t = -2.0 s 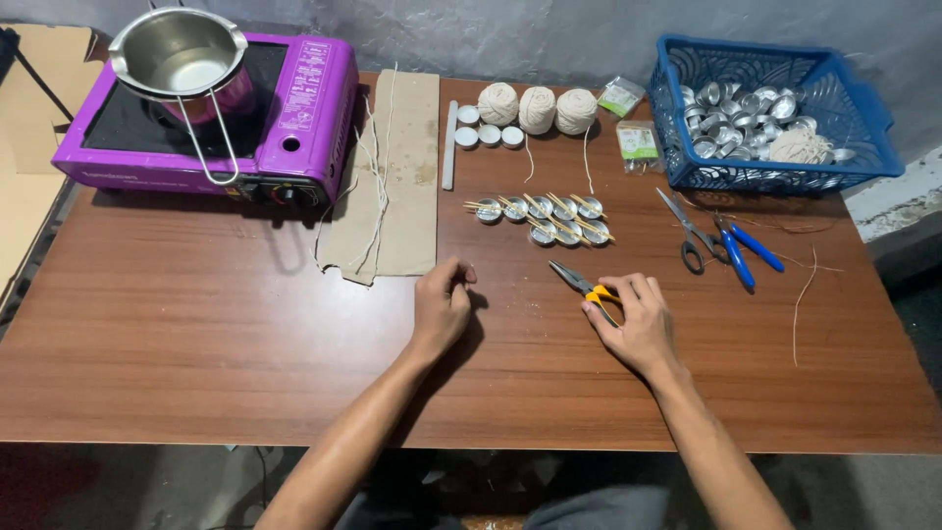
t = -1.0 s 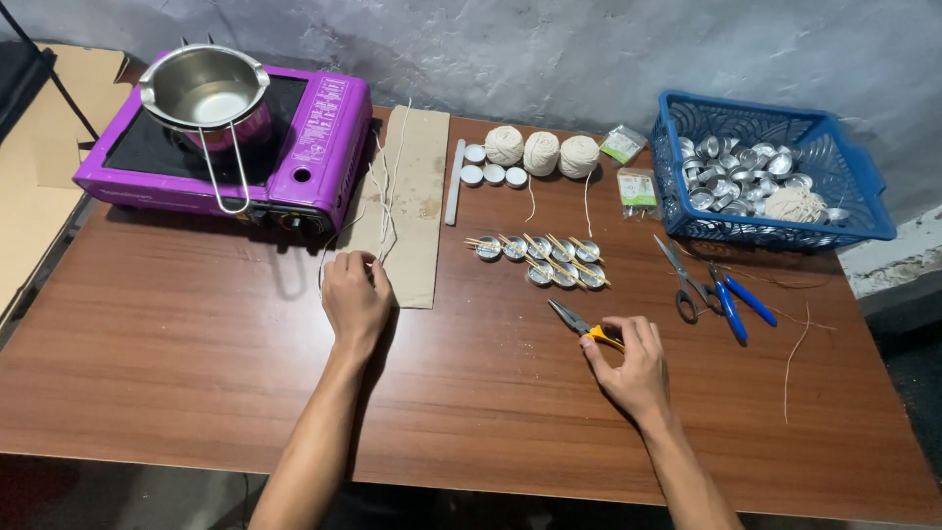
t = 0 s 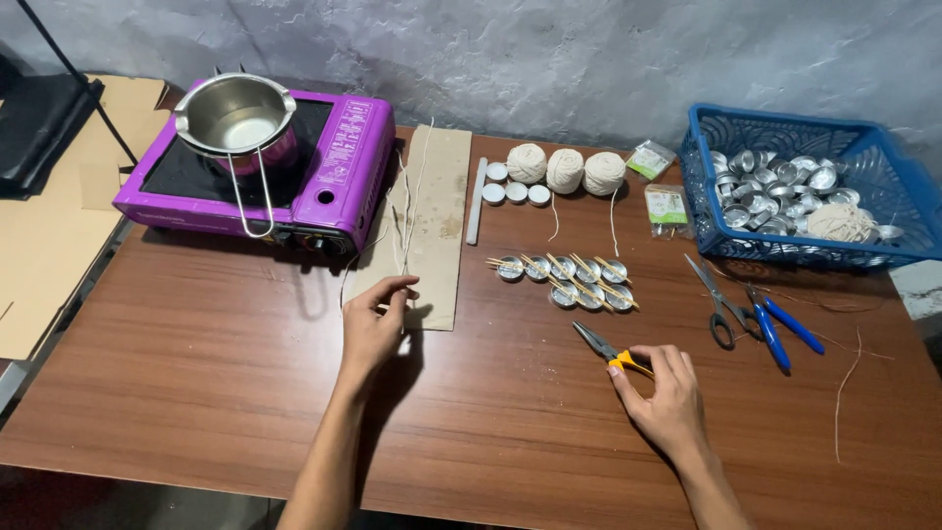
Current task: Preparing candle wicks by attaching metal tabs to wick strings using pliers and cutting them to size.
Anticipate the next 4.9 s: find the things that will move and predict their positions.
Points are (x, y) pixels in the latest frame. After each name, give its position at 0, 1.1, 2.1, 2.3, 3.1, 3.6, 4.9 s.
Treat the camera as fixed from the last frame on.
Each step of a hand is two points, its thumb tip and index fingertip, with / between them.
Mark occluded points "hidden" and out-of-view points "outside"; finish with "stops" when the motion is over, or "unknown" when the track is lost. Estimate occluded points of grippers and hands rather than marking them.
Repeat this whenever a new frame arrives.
long white wick string: (406, 243) (400, 279) (393, 286) (394, 291) stops
black-handled scissors: (717, 296) (720, 304) (763, 329) (712, 380) (725, 418) (698, 437) (550, 422)
left hand: (398, 293)/(415, 280) (536, 387)/(518, 381) (520, 380)/(516, 373) (519, 367)/(520, 368) (523, 359)/(516, 375) (525, 363)/(527, 373) (528, 370)/(534, 377)
right hand: (615, 372)/(630, 355) (710, 331)/(734, 327) (812, 344)/(802, 357) (720, 407)/(728, 411) (734, 463)/(759, 444) (697, 501)/(689, 445) (542, 451)/(566, 444)

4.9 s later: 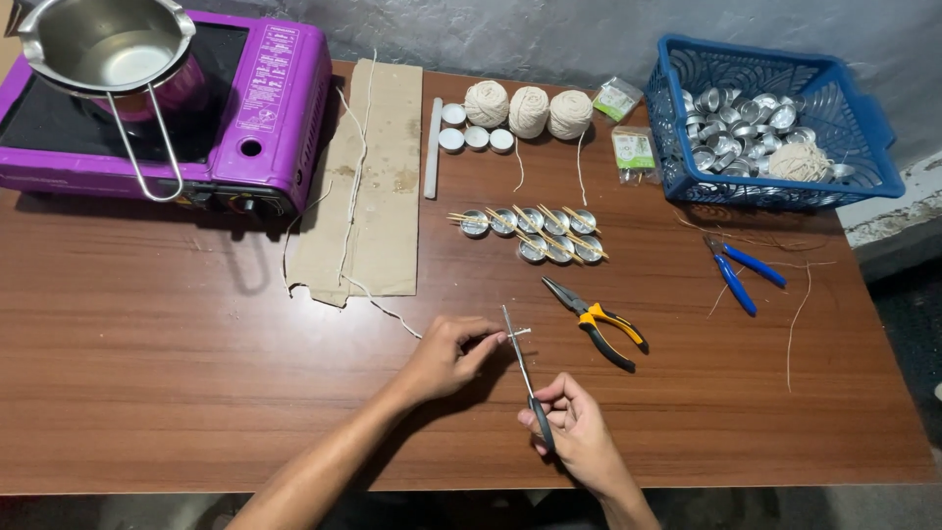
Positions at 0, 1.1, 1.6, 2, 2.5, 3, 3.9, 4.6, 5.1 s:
long white wick string: (343, 265) (344, 266) (345, 263) (345, 263) (345, 265) (314, 213) stops
black-handled scissors: (528, 386) (529, 389) (529, 392) (530, 389) (537, 386) (702, 325) (681, 271) (682, 269) hidden
short white wick piece: hidden hidden hidden hidden (463, 250) (463, 250) hidden hidden (523, 302)
left hand: (505, 337)/(511, 342) (505, 337)/(510, 349) (506, 339)/(507, 349) (508, 342)/(508, 352) (501, 327)/(500, 341) (416, 287)/(407, 283) (447, 258)/(457, 252) (497, 300)/(495, 294) (510, 311)/(511, 301)
right hand: (521, 415)/(544, 405) (521, 414)/(544, 405) (520, 414)/(544, 407) (522, 411)/(545, 406) (527, 404)/(551, 403) (703, 367)/(716, 355) (687, 299)/(695, 289) (665, 283)/(668, 290) (657, 241)/(652, 225)

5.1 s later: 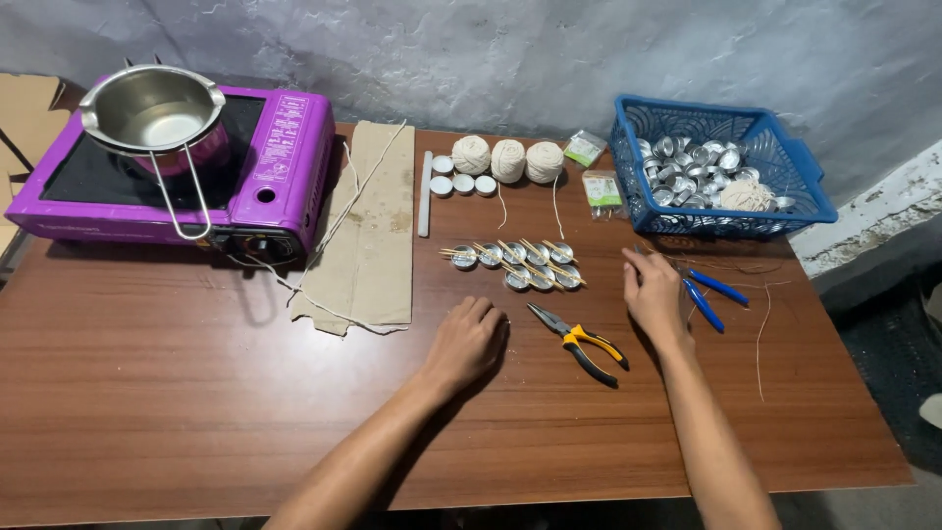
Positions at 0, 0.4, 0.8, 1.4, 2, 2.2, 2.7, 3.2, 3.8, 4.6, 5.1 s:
pair of wooden toothpicks: hidden hidden hidden hidden hidden hidden hidden (615, 224) (615, 223) (532, 338) (532, 346)
left hand: (498, 334)/(499, 325) (503, 332)/(500, 329) (505, 331)/(500, 327) (504, 331)/(500, 327) (503, 329)/(499, 326) (504, 329)/(498, 327) (503, 329)/(498, 326) (503, 329)/(497, 325) (501, 326)/(496, 323) (509, 345)/(517, 339) (517, 350)/(522, 350)
right hand: (626, 267)/(621, 253) (609, 238)/(609, 221) (610, 239)/(610, 213) (610, 240)/(610, 218) (611, 241)/(612, 220) (612, 239)/(615, 217) (609, 238)/(607, 220) (613, 236)/(614, 227) (626, 236)/(627, 241) (549, 342)/(549, 339) (539, 347)/(537, 344)

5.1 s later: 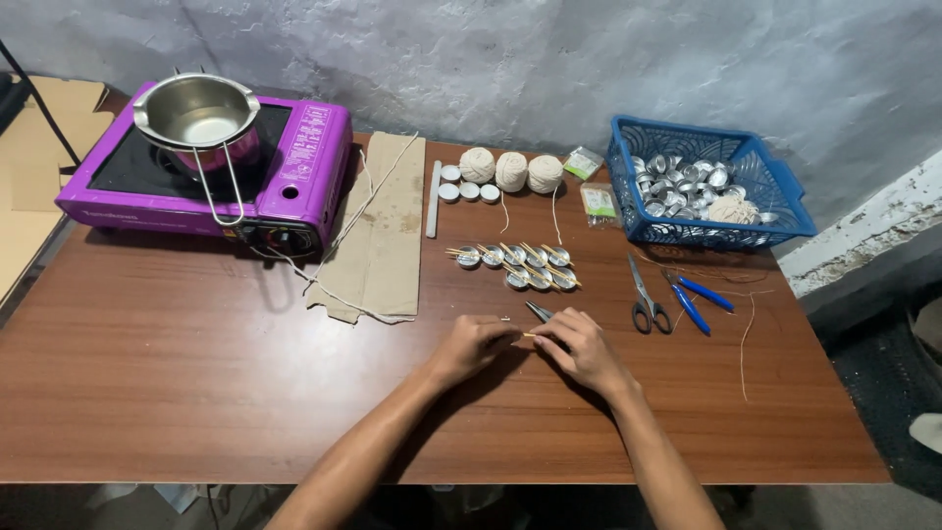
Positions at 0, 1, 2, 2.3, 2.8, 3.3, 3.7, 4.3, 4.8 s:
short white wick piece: (505, 318) (505, 318) (505, 318) (509, 317) (529, 296) (523, 300) (517, 307) (515, 311) (509, 314)
pair of wooden toothpicks: (528, 336) (527, 337) (495, 295) (498, 293) (509, 307) stops
left hand: (514, 339)/(519, 339) (521, 338)/(525, 335) (477, 301)/(480, 298) (481, 304)/(484, 304) (489, 313)/(489, 315) stops
right hand: (535, 337)/(533, 335) (533, 337)/(530, 336) (514, 322)/(515, 316) (517, 319)/(520, 317) (532, 300)/(530, 298) (526, 304)/(525, 303) (520, 313)/(522, 310) (518, 315)/(520, 315) (515, 316)/(518, 308)

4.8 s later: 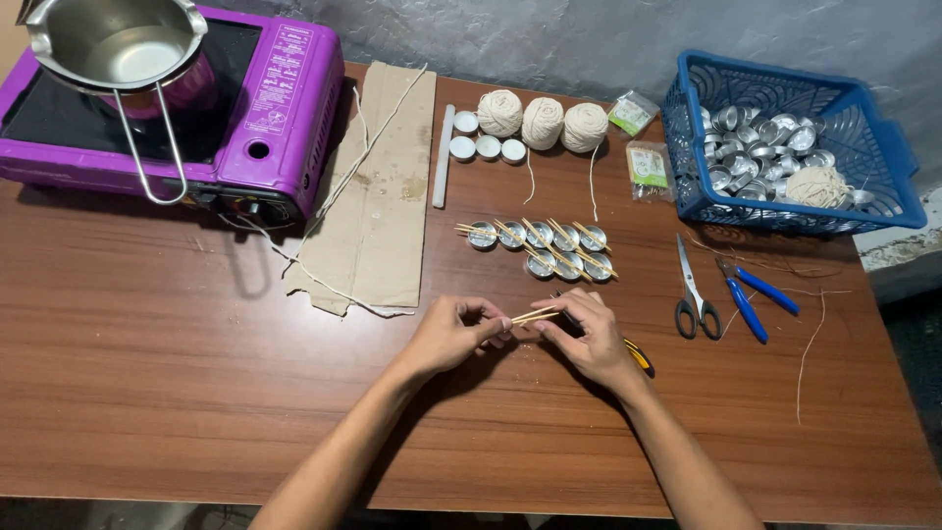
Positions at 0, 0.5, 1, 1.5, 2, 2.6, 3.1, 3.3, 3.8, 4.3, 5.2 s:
short white wick piece: (528, 322) (522, 321) (523, 321) (521, 318) (518, 317) (525, 318) (552, 305) (551, 312) (560, 306) (557, 306) (535, 319)
left hand: (507, 325)/(510, 325) (502, 324)/(506, 326) (518, 326)/(523, 324) (517, 329)/(524, 318) (515, 331)/(521, 326) (508, 318)/(513, 316) (518, 329)/(523, 334) stops
right hand: (536, 323)/(540, 313) (545, 317)/(537, 309) (547, 323)/(542, 316) (544, 322)/(538, 313) (546, 320)/(548, 293) (533, 324)/(538, 323) (560, 310)/(559, 309) (555, 313)/(552, 311) (567, 302)/(564, 302) (564, 305)/(563, 305) (536, 323)/(537, 326)

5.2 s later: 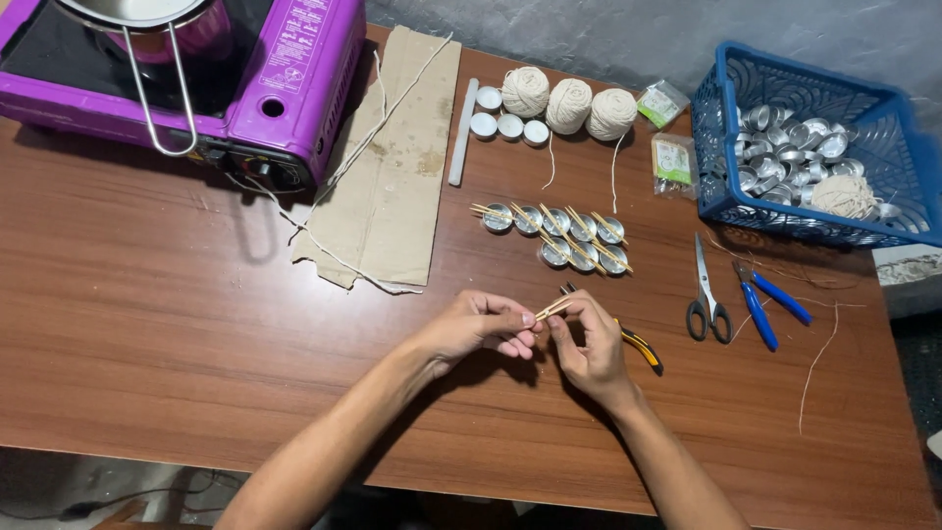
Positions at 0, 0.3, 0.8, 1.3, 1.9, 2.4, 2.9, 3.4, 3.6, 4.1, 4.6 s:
short white wick piece: (549, 311) (549, 311) (531, 331) (531, 328) (545, 325) stops
pair of wooden toothpicks: (552, 309) (548, 311) (531, 329) (531, 328) (545, 325) stops
left hand: (535, 321)/(539, 324) (529, 322)/(532, 324) (520, 332)/(526, 336) (518, 324)/(524, 329) (529, 340)/(534, 330) (519, 333)/(518, 330) (526, 332)/(518, 337) stops
right hand: (550, 315)/(551, 318) (557, 316)/(567, 283) (544, 335)/(531, 324) (543, 332)/(538, 328) (555, 331)/(547, 326) (551, 333)/(543, 329) (547, 330)/(537, 324) stops

